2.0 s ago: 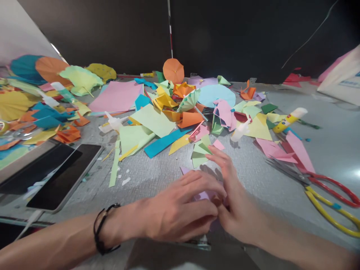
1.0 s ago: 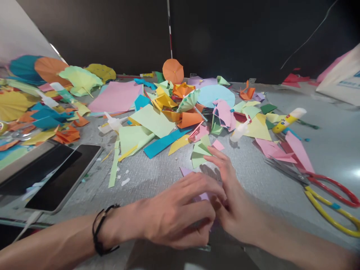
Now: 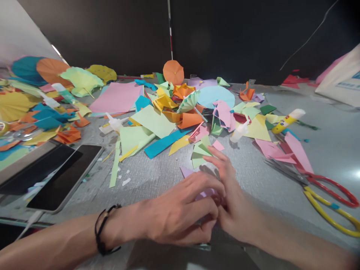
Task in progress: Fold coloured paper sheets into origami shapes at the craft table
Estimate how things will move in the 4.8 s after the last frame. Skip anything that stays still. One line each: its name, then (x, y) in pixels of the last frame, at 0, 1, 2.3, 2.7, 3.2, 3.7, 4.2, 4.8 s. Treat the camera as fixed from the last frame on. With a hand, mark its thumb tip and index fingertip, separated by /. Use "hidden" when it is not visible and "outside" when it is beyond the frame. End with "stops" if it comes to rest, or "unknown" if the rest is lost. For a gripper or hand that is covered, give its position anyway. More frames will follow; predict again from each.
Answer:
lavender folded paper: (204, 194) (204, 194) (205, 193) (208, 195) (200, 196) (201, 168) (201, 156) (205, 160)
left hand: (213, 220)/(219, 225) (213, 219)/(219, 224) (212, 215)/(219, 224) (207, 204)/(214, 209) (186, 164)/(191, 169) (176, 170)/(193, 163) (196, 158)/(193, 154) (198, 169)/(201, 159)
right hand: (211, 197)/(203, 160) (209, 195)/(203, 160) (209, 196)/(202, 162) (210, 188)/(200, 165) (201, 225)/(189, 184) (221, 155)/(222, 168) (209, 175)/(208, 163) (218, 172)/(210, 173)

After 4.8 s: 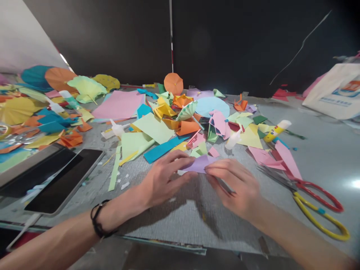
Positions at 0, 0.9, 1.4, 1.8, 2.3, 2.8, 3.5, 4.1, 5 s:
lavender folded paper: (201, 164) (202, 173) (204, 161) (196, 171) (207, 163) (202, 171) (206, 161) (199, 163) (202, 175)
left hand: (194, 172)/(197, 164) (199, 190)/(197, 196) (188, 172)/(190, 177) (186, 175)/(191, 180) (178, 162)/(180, 168) (190, 173)/(194, 176) (187, 164)/(183, 169) (192, 163)/(195, 166) (194, 168)/(203, 177)
right hand: (213, 176)/(206, 176) (204, 192)/(199, 193) (223, 164)/(223, 168) (209, 179)/(201, 174) (232, 165)/(223, 168) (221, 173)/(212, 174) (228, 163)/(221, 167) (202, 182)/(198, 177) (216, 173)/(207, 169)

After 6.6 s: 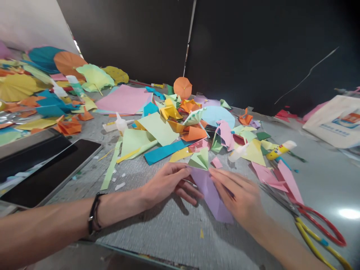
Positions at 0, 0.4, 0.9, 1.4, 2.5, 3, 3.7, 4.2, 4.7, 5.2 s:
lavender folded paper: (213, 194) (214, 199) (211, 203) (206, 189) (206, 189) (217, 218) (213, 213) (213, 217) (213, 221) (213, 220)
left hand: (197, 169)/(196, 182) (201, 172)/(195, 184) (201, 174)/(198, 187) (198, 169)/(197, 183) (200, 172)/(200, 181) (203, 177)/(204, 191) (200, 176)/(196, 190) (201, 177)/(200, 189) (203, 179)/(198, 195) (203, 181)/(199, 196)
right hand: (216, 179)/(207, 173) (214, 178)/(208, 180) (215, 187)/(209, 194) (213, 196)/(200, 193) (211, 199)/(195, 194) (200, 200)/(196, 193) (199, 196)/(193, 203) (200, 194)/(197, 205) (197, 197)/(198, 210) (199, 197)/(198, 211)

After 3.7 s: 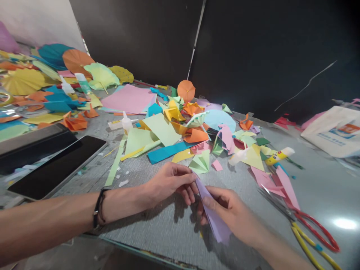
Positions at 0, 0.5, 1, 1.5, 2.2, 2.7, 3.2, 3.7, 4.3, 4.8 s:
lavender folded paper: (214, 213) (213, 217) (214, 220) (214, 220) (212, 221) (213, 222) (214, 223) (215, 225) (216, 221) (217, 222)
left hand: (203, 176)/(198, 190) (204, 177)/(202, 190) (205, 179)/(200, 195) (206, 181)/(201, 196) (203, 175)/(199, 188) (202, 176)/(199, 188) (201, 175)/(198, 182) (203, 175)/(197, 189) (204, 174)/(199, 188) (205, 179)/(201, 185)
right hand: (202, 196)/(195, 203) (202, 194)/(198, 205) (199, 197)/(199, 210) (201, 197)/(200, 211) (198, 197)/(197, 208) (199, 200)/(194, 208) (201, 201)/(198, 211) (202, 202)/(198, 210) (203, 200)/(197, 210) (205, 201)/(201, 212)

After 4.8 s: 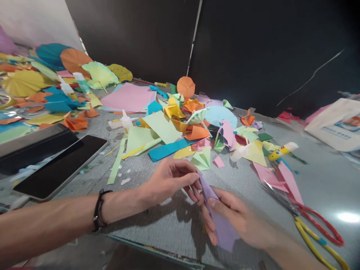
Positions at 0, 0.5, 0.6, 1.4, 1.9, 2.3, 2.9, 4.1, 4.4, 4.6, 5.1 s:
lavender folded paper: (219, 218) (218, 220) (219, 223) (221, 232) (215, 209) (214, 209) (214, 211) (210, 198) stops
left hand: (206, 176)/(202, 182) (206, 173)/(200, 185) (205, 175)/(200, 184) (212, 200)/(202, 200) (208, 184)/(201, 188) (209, 184)/(202, 187) (210, 188)/(201, 188) (206, 177)/(197, 180) stops
right hand: (207, 198)/(203, 209) (205, 198)/(200, 207) (206, 198)/(200, 207) (204, 208)/(195, 219) (207, 190)/(196, 208) (208, 193)/(199, 210) (205, 193)/(195, 210) (202, 194)/(197, 200) (201, 196)/(199, 201) (200, 200)/(197, 201) (201, 200)/(200, 202)

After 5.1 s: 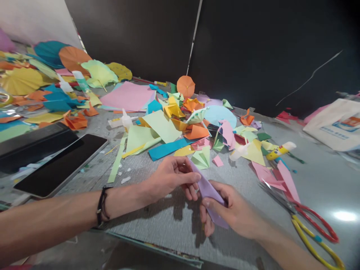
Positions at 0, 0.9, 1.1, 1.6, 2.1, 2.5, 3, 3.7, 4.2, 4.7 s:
lavender folded paper: (211, 197) (212, 199) (211, 198) (211, 197) (210, 199) (212, 212) (218, 233) (218, 219) (217, 220) (213, 208)
left hand: (207, 176)/(198, 179) (202, 166)/(195, 176) (199, 163)/(193, 171) (196, 161)/(194, 170) (196, 160)/(196, 170) (202, 168)/(198, 178) (207, 182)/(199, 189) (208, 178)/(202, 188) (210, 184)/(202, 191) (209, 182)/(201, 188)
right hand: (201, 198)/(199, 200) (201, 199)/(199, 202) (202, 199)/(200, 201) (203, 200)/(199, 201) (203, 202)/(199, 202) (202, 211)/(197, 211) (200, 204)/(196, 217) (205, 191)/(201, 206) (201, 194)/(198, 209) (201, 192)/(198, 206)

